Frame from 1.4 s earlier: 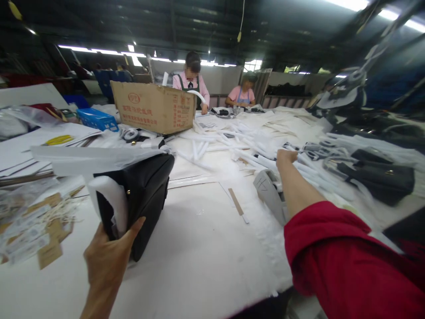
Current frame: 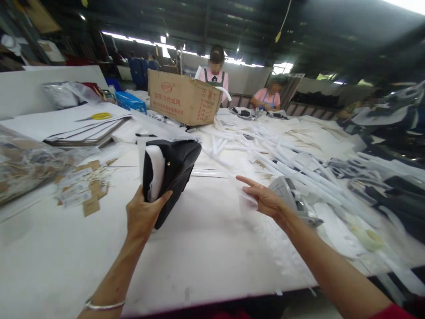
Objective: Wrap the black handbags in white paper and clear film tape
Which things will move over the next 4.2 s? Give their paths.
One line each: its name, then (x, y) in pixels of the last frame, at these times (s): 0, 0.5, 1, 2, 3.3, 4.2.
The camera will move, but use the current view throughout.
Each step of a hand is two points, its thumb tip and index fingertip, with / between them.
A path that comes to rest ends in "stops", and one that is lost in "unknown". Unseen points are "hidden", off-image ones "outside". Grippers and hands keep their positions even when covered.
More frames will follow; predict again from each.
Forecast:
black handbag with white paper padding: (170, 175) (165, 172) (165, 173) (198, 198) (211, 217) (210, 218)
clear film strip: (248, 200) (207, 219) (208, 223) (227, 272) (225, 263) (234, 270)
left hand: (169, 191)/(155, 188) (163, 189)/(149, 186) (164, 189)/(149, 185) (192, 209)/(192, 196) (218, 233)/(220, 223) (212, 234)/(217, 225)
right hand: (245, 190)/(238, 178) (218, 189)/(206, 171) (223, 189)/(225, 178) outside (220, 187)/(223, 185) (232, 192)/(234, 170)

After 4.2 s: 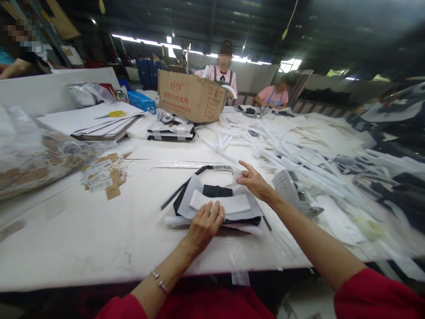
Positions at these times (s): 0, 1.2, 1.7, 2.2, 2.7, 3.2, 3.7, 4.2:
clear film strip: (238, 246) (240, 248) (243, 261) (238, 259) (238, 262) (240, 262) (239, 258) (239, 259)
left hand: (218, 216)/(223, 208) (218, 216)/(223, 209) (220, 217)/(222, 214) (219, 217)/(224, 211) (217, 218)/(224, 209) (232, 229)/(233, 218) (228, 226)/(237, 218) (236, 228)/(237, 220)
right hand: (237, 180)/(239, 162) (250, 273)/(243, 276) (239, 216)/(233, 204) (227, 212)/(219, 202) (249, 220)/(236, 219) (246, 230)/(234, 224) (247, 232)/(238, 226) (242, 228)/(236, 219)

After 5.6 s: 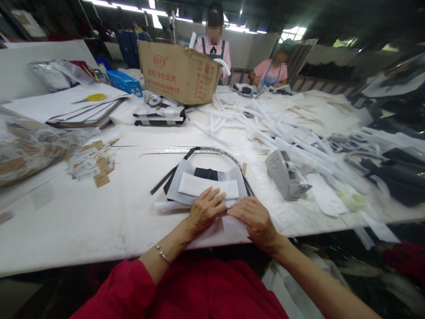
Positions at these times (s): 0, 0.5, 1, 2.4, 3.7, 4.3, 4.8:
clear film strip: (233, 222) (229, 191) (225, 180) (228, 190) stops
left hand: (222, 206)/(225, 205) (233, 210)/(226, 203) (230, 207)/(227, 201) (222, 201)/(227, 196) (219, 201)/(229, 195) (220, 201)/(229, 196) (224, 203)/(228, 196)
right hand: (237, 214)/(227, 216) (225, 188)/(226, 188) (231, 184)/(230, 186) (222, 180)/(225, 181) (296, 172)/(297, 177) (306, 200)/(309, 205) (228, 185)/(228, 183)

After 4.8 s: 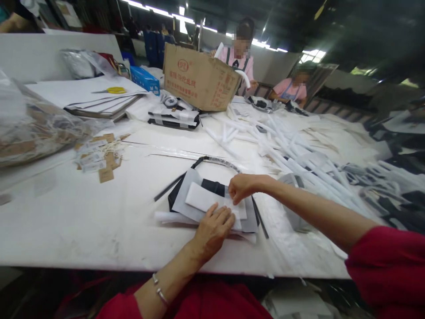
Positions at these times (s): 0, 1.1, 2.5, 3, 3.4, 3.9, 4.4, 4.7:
left hand: (229, 224)/(235, 217) (229, 225)/(235, 217) (180, 208)/(184, 194) (189, 186)/(188, 172) (188, 183)/(189, 170) (187, 210)/(194, 203) (175, 223)/(188, 213) (179, 224)/(189, 212)
right hand: (236, 204)/(236, 202) (229, 188)/(231, 188) (199, 208)/(201, 192) (203, 209)/(207, 190) (202, 211)/(205, 192) (198, 212)/(195, 199) (191, 223)/(189, 209) (188, 225)/(189, 208)

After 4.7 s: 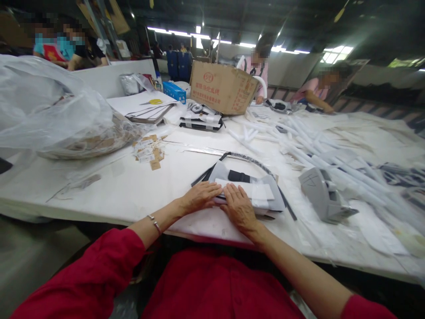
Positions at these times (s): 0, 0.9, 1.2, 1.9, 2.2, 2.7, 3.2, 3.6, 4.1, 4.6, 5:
black handbag with white paper padding: (243, 191) (243, 190) (243, 189) (251, 177) (247, 172) (238, 161) (235, 159) (235, 157) (235, 156) (243, 185) (239, 185)
clear film strip: hidden hidden hidden hidden (320, 210) (300, 223) (284, 209) (256, 209) (228, 194) (230, 217) (227, 161)
left hand: (215, 202)/(222, 193) (214, 194)/(224, 191) (217, 191)/(225, 188) (223, 179)/(236, 174) (216, 175)/(224, 167) (216, 172)/(214, 162) (212, 173)/(210, 163) (211, 174)/(209, 163) (211, 174)/(208, 164) (218, 191)/(227, 186) (219, 194)/(226, 188)
right hand: (221, 203)/(222, 189) (229, 198)/(224, 188) (221, 202)/(224, 185) (229, 186)/(231, 176) (282, 207)/(276, 203) (302, 210)/(296, 210) (276, 198)/(275, 201) (258, 193)/(258, 185) (233, 183)/(231, 175) (239, 239)/(237, 241) (229, 163)/(235, 163)

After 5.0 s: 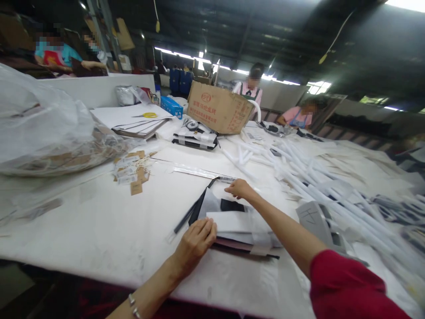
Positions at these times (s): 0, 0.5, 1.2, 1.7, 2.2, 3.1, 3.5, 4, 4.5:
black handbag with white paper padding: (234, 224) (231, 222) (231, 222) (238, 220) (240, 217) (243, 219) (243, 220) (240, 225) (240, 225)
clear film strip: (220, 191) (218, 190) (221, 188) (219, 212) (220, 251) (222, 261) (216, 272) (216, 281) (215, 283)
left hand: (209, 236)/(218, 227) (210, 236)/(217, 227) (210, 233)/(217, 225) (207, 226)/(216, 216) (204, 220)/(217, 207) (207, 220)/(221, 207) (207, 224)/(220, 214) (208, 235)/(222, 226) (206, 237)/(221, 225)
right hand: (223, 192)/(230, 193) (220, 186)/(226, 185) (225, 173)/(228, 180) (218, 227)/(213, 226) (232, 298)/(225, 272) (236, 301)/(229, 302) (224, 304)/(221, 310) (230, 218)/(222, 213) (223, 228)/(218, 226)

